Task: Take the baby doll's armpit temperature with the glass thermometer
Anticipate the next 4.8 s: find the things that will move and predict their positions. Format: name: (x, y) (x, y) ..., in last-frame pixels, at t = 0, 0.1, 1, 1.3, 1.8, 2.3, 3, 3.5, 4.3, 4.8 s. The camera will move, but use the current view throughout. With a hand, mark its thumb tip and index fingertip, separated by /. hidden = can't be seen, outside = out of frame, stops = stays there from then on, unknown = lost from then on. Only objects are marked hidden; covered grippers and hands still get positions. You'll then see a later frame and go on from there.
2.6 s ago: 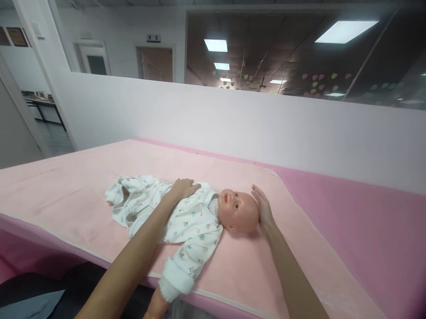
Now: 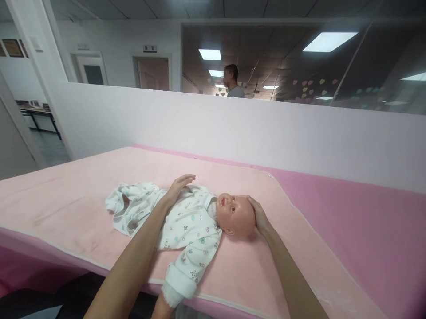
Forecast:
glass thermometer with blue end: hidden hidden hidden hidden (213, 178) (200, 178) (231, 236) (230, 251) hidden hidden
left hand: (194, 181)/(197, 179) (200, 193)/(205, 189) (199, 191)/(201, 192) (197, 188)/(198, 191) (198, 200)/(200, 197) (205, 204)/(209, 201) (207, 203)/(207, 206) (206, 202)/(206, 205) (204, 200)/(206, 201) (202, 203)/(203, 205)
right hand: (247, 195)/(239, 200) (247, 195)/(240, 200) (208, 202)/(210, 209) (208, 195)/(207, 196) (237, 181)/(230, 192) (226, 179)/(220, 192) (252, 251)/(243, 240) (243, 264)/(239, 277) (204, 209)/(199, 206) (207, 206)/(201, 207)

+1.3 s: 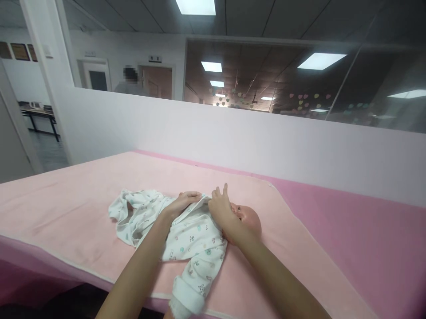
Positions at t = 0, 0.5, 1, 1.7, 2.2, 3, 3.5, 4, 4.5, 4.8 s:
glass thermometer with blue end: hidden (223, 189) (210, 188) (240, 247) (236, 263) hidden hidden hidden (234, 253) (234, 253)
left hand: (203, 197)/(204, 199) (204, 210)/(206, 206) (211, 213)/(214, 211) (213, 213)/(212, 215) (212, 212)/(211, 214) (210, 210)/(211, 210) (209, 212)/(209, 214) (207, 212)/(207, 215) (206, 217)/(207, 216) (203, 213)/(204, 213)
right hand: (213, 204)/(211, 205) (247, 193)/(239, 203) (236, 191)/(229, 203) (262, 264)/(252, 252) (250, 277)/(246, 290) (210, 219)/(204, 215) (213, 216)/(207, 216) (210, 216)/(204, 216) (211, 218)/(205, 213) (210, 218)/(204, 208)

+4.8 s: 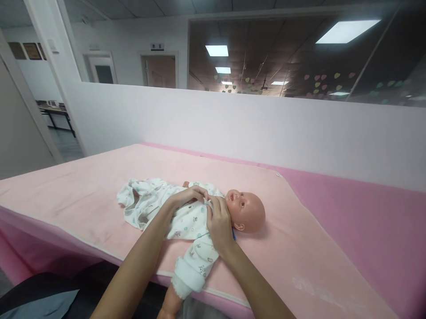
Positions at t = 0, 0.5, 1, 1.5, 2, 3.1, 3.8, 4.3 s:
left hand: (205, 201)/(206, 200) (209, 196)/(210, 194) (190, 209)/(194, 204) (193, 211)/(197, 206) (194, 209)/(197, 208) (194, 209)/(196, 207) (192, 209)/(195, 208) (192, 207)/(193, 211)
right hand: (211, 206)/(206, 196) (211, 207)/(205, 196) (194, 208)/(192, 206) (199, 209)/(198, 209) (199, 208)/(197, 208) (199, 209)/(197, 209) (198, 206)/(195, 208) (197, 207)/(193, 208)

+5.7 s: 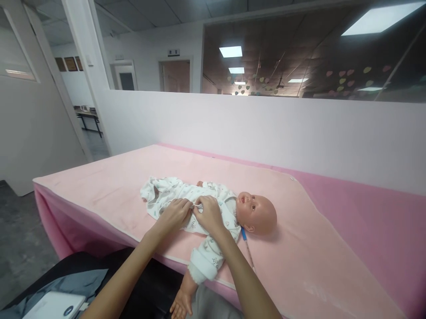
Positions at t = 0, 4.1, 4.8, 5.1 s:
glass thermometer with blue end: (248, 248) (248, 248) (258, 213) (252, 173)

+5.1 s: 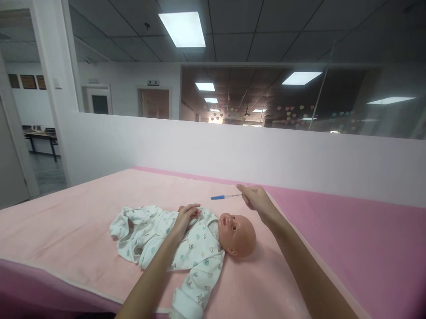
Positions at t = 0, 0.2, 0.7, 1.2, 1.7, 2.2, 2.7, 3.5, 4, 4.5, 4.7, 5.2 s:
glass thermometer with blue end: (227, 197) (224, 197) (231, 186) (240, 185) (229, 232) (238, 272) (230, 268) (231, 269) (231, 265) stops
left hand: (199, 207)/(201, 205) (198, 206)/(200, 205) (197, 207)/(200, 206) (197, 207)/(200, 205) (204, 215)/(208, 215) (204, 226)/(207, 226) (202, 229)/(204, 229) (202, 229)/(204, 229) (201, 225)/(204, 222) (202, 224)/(201, 219) (202, 224)/(201, 220) (204, 228)/(203, 224)
right hand: (242, 184)/(254, 201) (234, 184)/(248, 193) (238, 181)/(251, 187) (237, 185)/(252, 191) (238, 203)/(257, 221) (246, 262)/(251, 281) (237, 277)/(235, 288) (238, 275)/(240, 285) (201, 229)/(193, 219) (208, 232)/(201, 221) stops

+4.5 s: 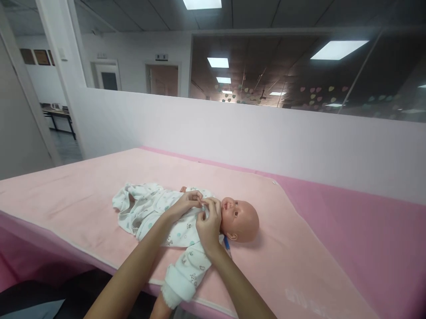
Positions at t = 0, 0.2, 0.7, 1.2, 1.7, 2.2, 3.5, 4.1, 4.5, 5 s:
left hand: (202, 204)/(201, 200) (202, 205)/(201, 200) (204, 209)/(203, 205) (204, 208)/(200, 202) (203, 206)/(203, 202) (204, 207)/(204, 202) (181, 211)/(186, 210) (184, 212)/(186, 210) (183, 211)/(186, 209) (167, 213)/(171, 211)
right hand: (207, 213)/(201, 202) (208, 212)/(201, 202) (208, 210)/(200, 204) (208, 210)/(200, 206) (207, 209)/(199, 205) (208, 209)/(200, 206) (190, 212)/(186, 211) stops

